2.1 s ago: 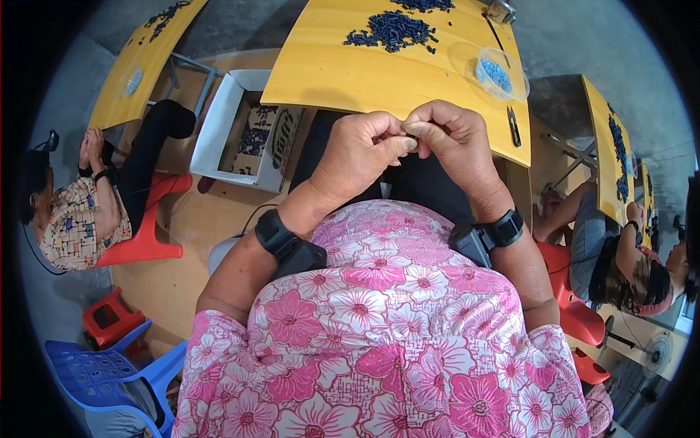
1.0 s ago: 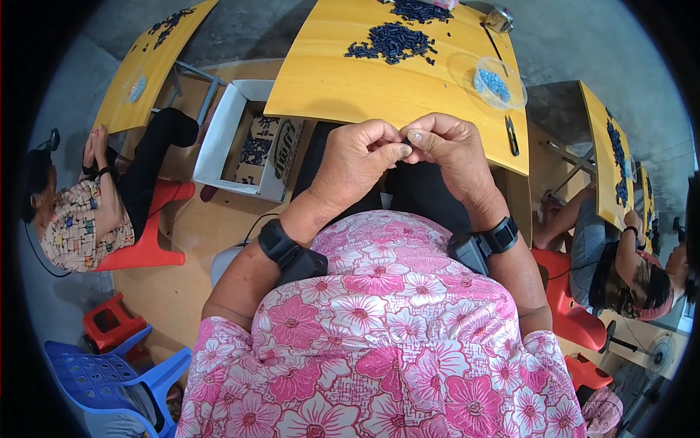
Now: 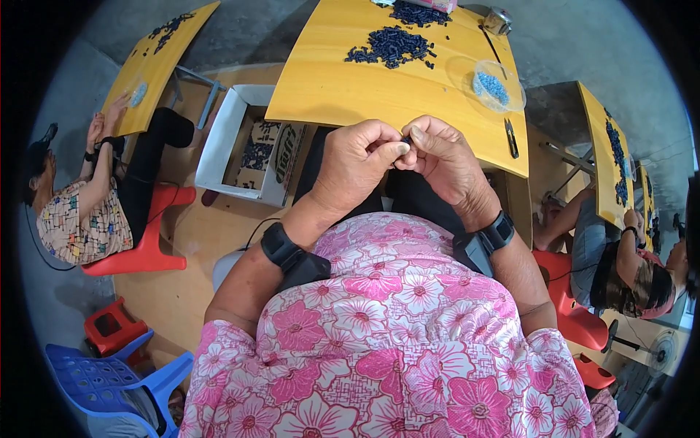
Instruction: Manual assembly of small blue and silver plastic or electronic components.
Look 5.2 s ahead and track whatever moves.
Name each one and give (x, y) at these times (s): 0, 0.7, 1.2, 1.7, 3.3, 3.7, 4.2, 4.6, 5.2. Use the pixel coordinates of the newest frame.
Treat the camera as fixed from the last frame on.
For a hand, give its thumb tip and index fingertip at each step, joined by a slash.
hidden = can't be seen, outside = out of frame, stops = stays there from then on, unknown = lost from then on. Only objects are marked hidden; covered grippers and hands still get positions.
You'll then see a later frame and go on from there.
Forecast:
right hand: (416, 130)/(406, 137) (418, 129)/(396, 133) (416, 130)/(397, 134) (411, 133)/(400, 136) (411, 127)/(396, 125) (406, 127)/(394, 132) (408, 129)/(398, 131) (414, 127)/(399, 128) (414, 128)/(398, 142)

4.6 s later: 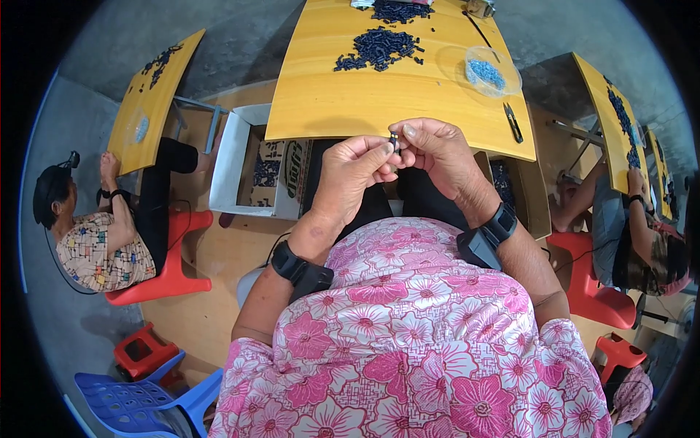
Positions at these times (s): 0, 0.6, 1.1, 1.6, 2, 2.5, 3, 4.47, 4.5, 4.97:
small dark blue cylindrical component: (394, 141) (391, 139) (394, 143) (395, 140) (398, 139) (401, 145) (404, 155) (373, 171) (373, 170) hidden
left hand: (386, 145)/(394, 147) (386, 147)/(388, 141) (386, 149)/(385, 142) (388, 145)/(388, 137) (409, 158)/(400, 123) (419, 163)/(408, 129) (421, 169)/(409, 135) (391, 167)/(395, 155) stops
right hand: (406, 128)/(393, 131) (407, 128)/(394, 144) (404, 132)/(392, 154) (404, 133)/(396, 152) (404, 143)/(394, 143) (400, 158)/(398, 142) (405, 167)/(400, 150) (453, 110)/(450, 104) (445, 105)/(442, 98) (395, 73)/(393, 67)

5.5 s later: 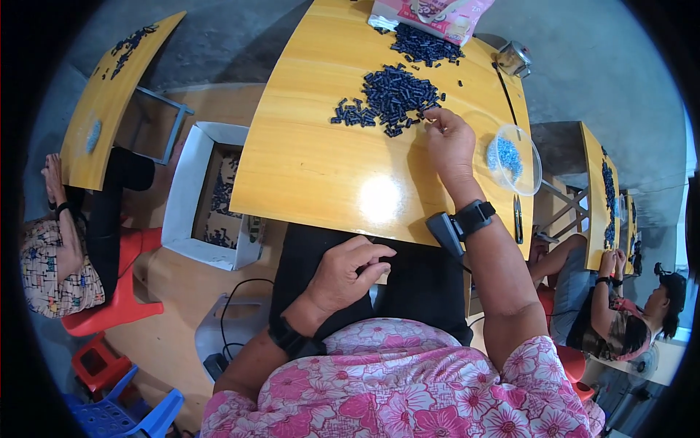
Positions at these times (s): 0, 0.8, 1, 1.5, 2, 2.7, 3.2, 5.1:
small dark blue plastic housing: hidden hidden hidden (399, 132) (415, 155) (401, 246) hidden (382, 261)
left hand: (383, 267)/(388, 254) (384, 266)/(389, 254) (386, 266)/(392, 254) (387, 265)/(393, 252) (387, 265)/(392, 254) (397, 256)/(401, 253) (387, 257)/(391, 263) (379, 267)/(380, 262)
right hand: (425, 125)/(425, 118) (410, 133)/(412, 121) (415, 132)/(411, 123) (413, 134)/(407, 128) (422, 159)/(423, 152) (409, 247)/(410, 240) (399, 266)/(398, 256) (456, 164)/(462, 156)

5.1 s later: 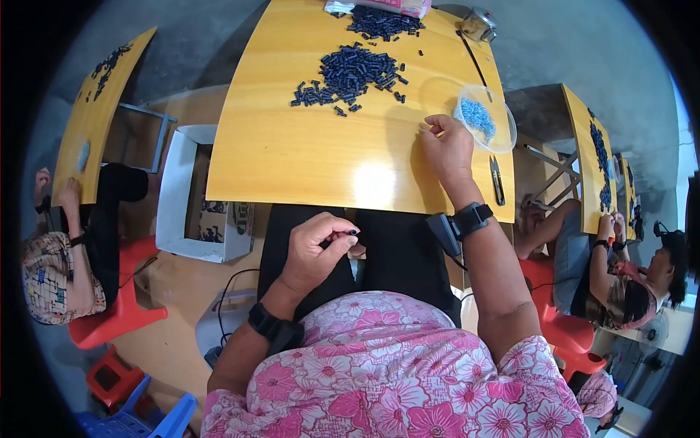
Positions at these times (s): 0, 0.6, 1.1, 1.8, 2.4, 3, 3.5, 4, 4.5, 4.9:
small dark blue plastic housing: (353, 232) (353, 231) (357, 225) (356, 223) (355, 224) (357, 224) (350, 225) (347, 219) (344, 223) (340, 220)
left hand: (350, 238)/(351, 234) (351, 238)/(350, 232) (353, 235)/(353, 228) (353, 231)/(349, 224) (352, 232)/(350, 224) (351, 230)/(349, 227) (349, 229)/(349, 229) (345, 226)/(347, 219) (343, 227)/(346, 225) (339, 227)/(344, 220)
right hand: (425, 131)/(430, 123) (428, 132)/(424, 122) (416, 149)/(408, 132) (365, 226)/(347, 208) (357, 228)/(341, 206) (359, 218)/(349, 205) (351, 220)/(346, 215) (353, 221)/(345, 213) (355, 226)/(344, 217) (355, 226)/(338, 219)

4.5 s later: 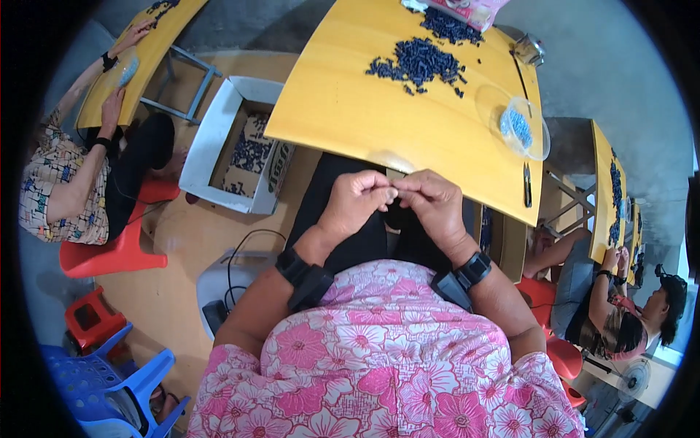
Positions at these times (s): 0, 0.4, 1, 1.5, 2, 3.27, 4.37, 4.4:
small dark blue plastic sleeve: (409, 90) (409, 90) (409, 90) (410, 92) (414, 103) hidden (406, 182) (405, 182)
right hand: (403, 194)/(395, 182) (402, 194)/(391, 182) (417, 102)/(422, 94) (415, 97)/(411, 95) (423, 109)/(412, 99) (432, 143)/(428, 138) (412, 179)/(402, 174) (412, 180)/(402, 174)

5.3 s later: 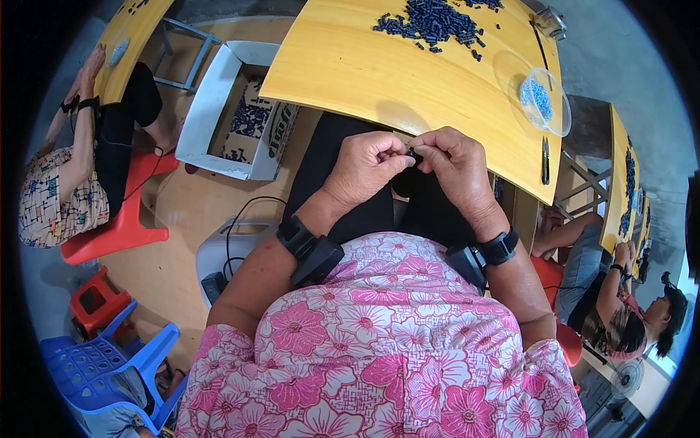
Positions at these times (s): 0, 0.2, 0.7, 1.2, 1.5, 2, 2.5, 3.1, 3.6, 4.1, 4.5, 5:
small dark blue plastic sleeve: (416, 157) (415, 157) (413, 161) (413, 161) (413, 158) (411, 154) (409, 150) (409, 150) (405, 152) (405, 146) stops
left hand: (408, 161)/(402, 158) (408, 161)/(401, 158) (405, 163)/(400, 159) (405, 165)/(402, 165) (404, 163)/(400, 162) (405, 165)/(401, 164) (404, 160)/(406, 159) (402, 157)/(405, 156) (401, 158)/(403, 161) (398, 152)/(404, 153) (397, 150)/(404, 149) (396, 146)/(403, 149)
right hand: (421, 151)/(416, 144) (419, 149)/(414, 147) (418, 153)/(414, 153) (416, 154)/(411, 154) (417, 151)/(412, 151) (412, 156)/(411, 155) (415, 148)/(404, 146) (416, 141)/(403, 142) (410, 147)/(401, 148) (412, 147)/(400, 137) (402, 163)/(400, 135) (402, 160)/(401, 133)

